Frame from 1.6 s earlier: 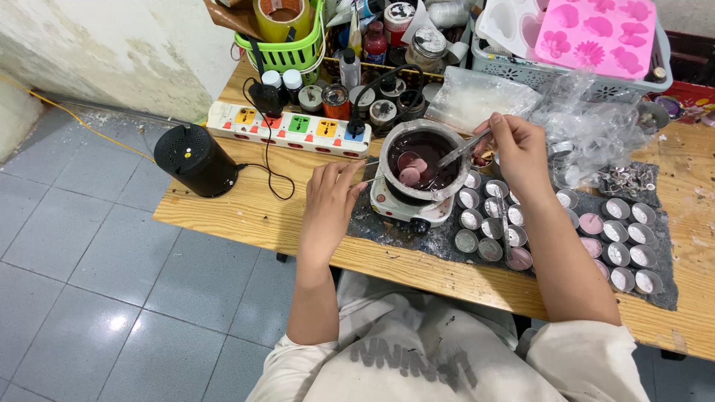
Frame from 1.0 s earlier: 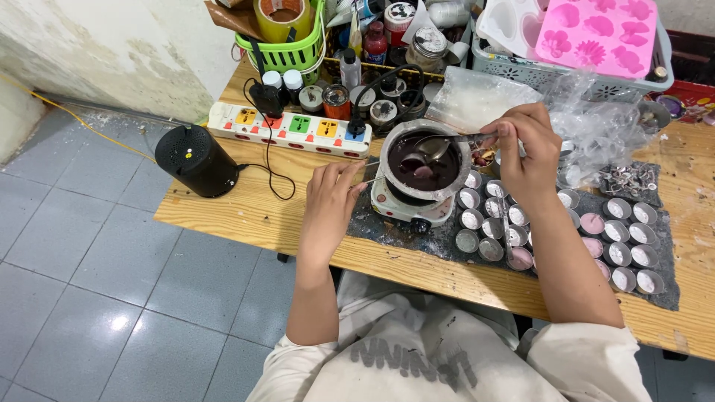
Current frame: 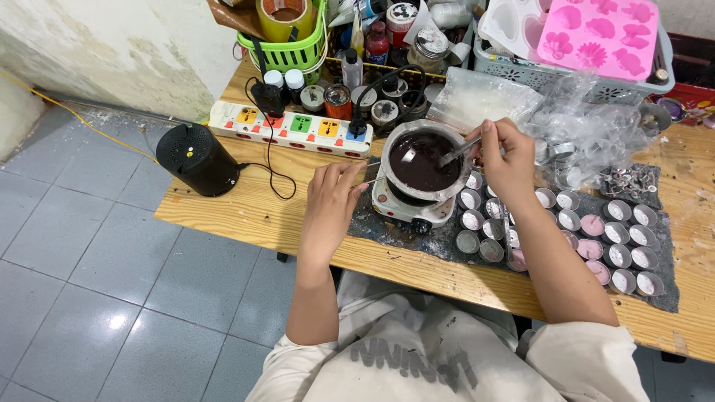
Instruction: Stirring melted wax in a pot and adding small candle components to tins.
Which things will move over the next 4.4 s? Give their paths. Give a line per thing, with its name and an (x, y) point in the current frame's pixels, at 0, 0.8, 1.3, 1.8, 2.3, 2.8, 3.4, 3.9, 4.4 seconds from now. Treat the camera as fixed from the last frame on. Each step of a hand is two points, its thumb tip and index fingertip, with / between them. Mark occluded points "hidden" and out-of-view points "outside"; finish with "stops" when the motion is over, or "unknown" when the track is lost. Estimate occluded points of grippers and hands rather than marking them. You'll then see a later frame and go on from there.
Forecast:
metal spoon: (460, 150) (461, 148) (465, 150) (468, 143) (462, 144) (467, 154) (462, 170) (458, 182) (457, 188)
small aluminium tealight tin: hidden hidden (412, 180) (433, 174) (409, 158) (421, 180) stops
right hand: (484, 124)/(470, 139) (481, 137)/(475, 142) (503, 114)/(485, 133) (492, 133)/(489, 140) (496, 115)/(478, 130) (510, 116)/(493, 133) (488, 158)/(482, 167) (472, 192)/(472, 188) (468, 204)/(470, 201)

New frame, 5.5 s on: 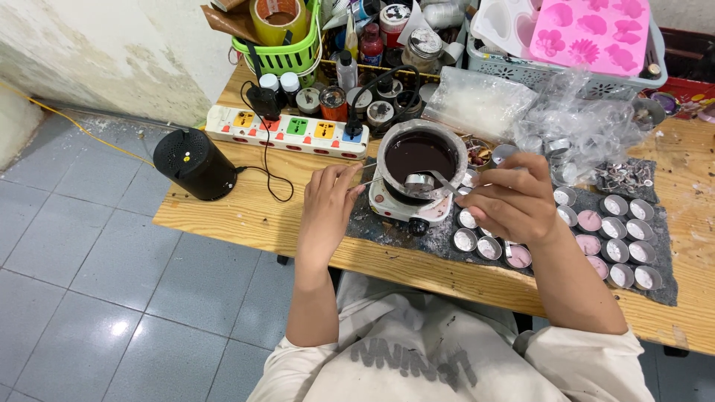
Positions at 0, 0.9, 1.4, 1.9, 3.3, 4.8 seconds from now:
metal spoon: (449, 185) (448, 184) (449, 182) (462, 151) (651, 196) (458, 138)
small aluminium tealight tin: (419, 182) (418, 183) (419, 182) (420, 171) (600, 193) (591, 198)
right hand: (461, 202)/(465, 198) (465, 197)/(465, 193) (467, 195)/(471, 191) (517, 110)/(497, 125) (693, 199)/(669, 207) (468, 124)/(465, 129)

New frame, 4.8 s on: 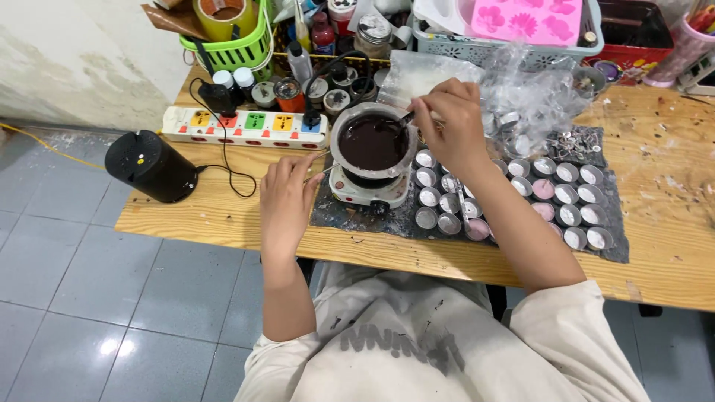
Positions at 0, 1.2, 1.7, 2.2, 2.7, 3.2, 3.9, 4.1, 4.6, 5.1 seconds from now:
metal spoon: (407, 118) (406, 129) (405, 117) (392, 134) (393, 128) (400, 128) (401, 124) (407, 131) (414, 126) (413, 129)
right hand: (415, 104)/(413, 110) (427, 96)/(413, 115) (440, 91)/(428, 102) (400, 133)/(395, 131) (402, 129)/(402, 128) (408, 126)/(410, 127) (413, 123)/(410, 124) (421, 108)/(413, 121) (449, 88)/(432, 105) (454, 87)/(438, 104)

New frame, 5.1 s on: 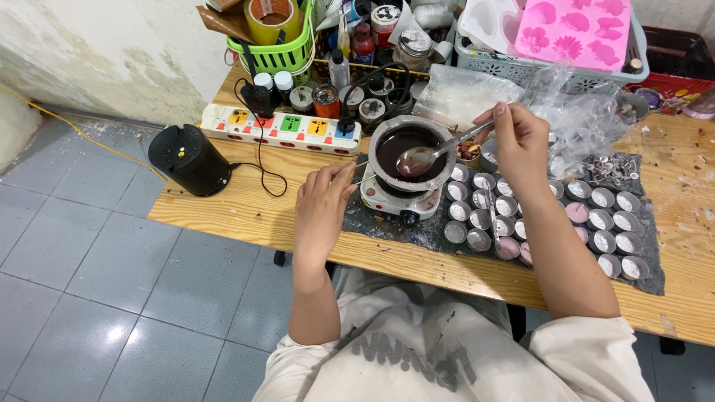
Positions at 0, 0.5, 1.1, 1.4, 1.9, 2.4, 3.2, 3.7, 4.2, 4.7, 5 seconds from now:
metal spoon: (451, 143) (444, 159) (441, 165) (440, 167) (440, 170) (442, 171) (451, 147) (596, 143) (702, 166) (702, 164) (689, 157)
right hand: (498, 105)/(479, 121) (480, 137)/(464, 148) (466, 159)/(462, 167) (468, 162)/(459, 169) (464, 175)/(462, 176) (462, 176)/(461, 178) (505, 111)/(485, 127) (704, 133)/(664, 141) outside outside outside

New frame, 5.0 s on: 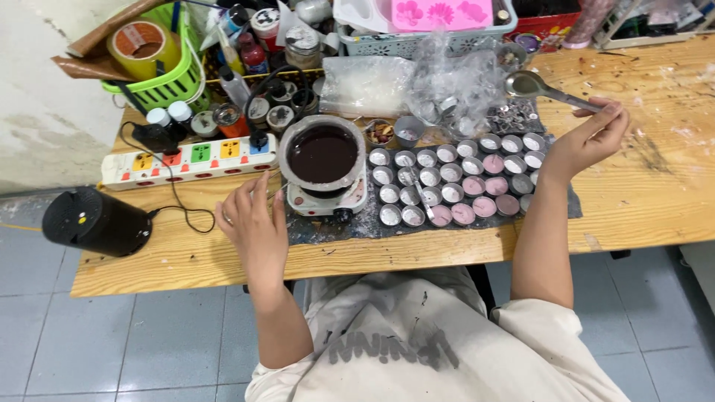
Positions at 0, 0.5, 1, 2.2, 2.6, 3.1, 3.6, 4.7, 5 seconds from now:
metal spoon: (561, 96) (362, 132) (362, 145) (364, 143) (364, 141) (360, 154) (363, 166) (367, 170) (372, 172)
right hand: (612, 106)/(588, 106) (353, 144)/(356, 141) (383, 114)/(370, 130) (376, 116)/(368, 132) (395, 107)/(381, 123) (392, 118)/(379, 131) (395, 154)/(385, 160) (400, 167)/(391, 172) (409, 176)/(399, 177)

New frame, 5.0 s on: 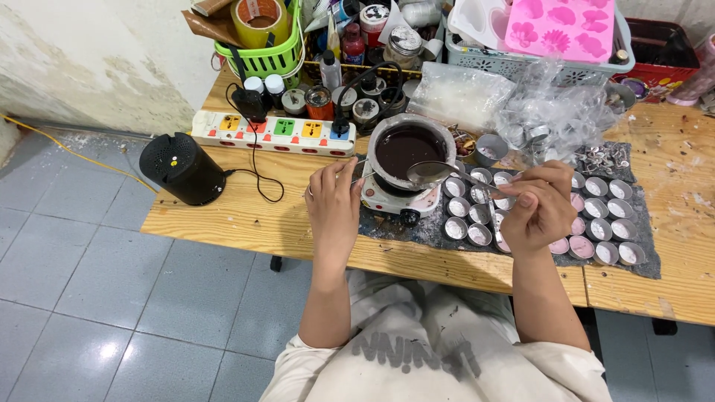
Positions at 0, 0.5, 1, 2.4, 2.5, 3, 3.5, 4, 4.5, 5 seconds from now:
metal spoon: (465, 178) (456, 157) (457, 146) stops
metal tweezers: hidden hidden (494, 213) (455, 189) (457, 188) (567, 187) (680, 166) (628, 153) (636, 159) (633, 177)
right hand: (523, 189)/(502, 188) (482, 144)/(474, 144) (524, 177)/(536, 181) (471, 198)/(473, 188) (479, 199)/(481, 188) (578, 200)/(586, 193) (681, 174)/(689, 174) (628, 159)/(633, 161) (639, 167)/(643, 166) (619, 175)/(632, 164)

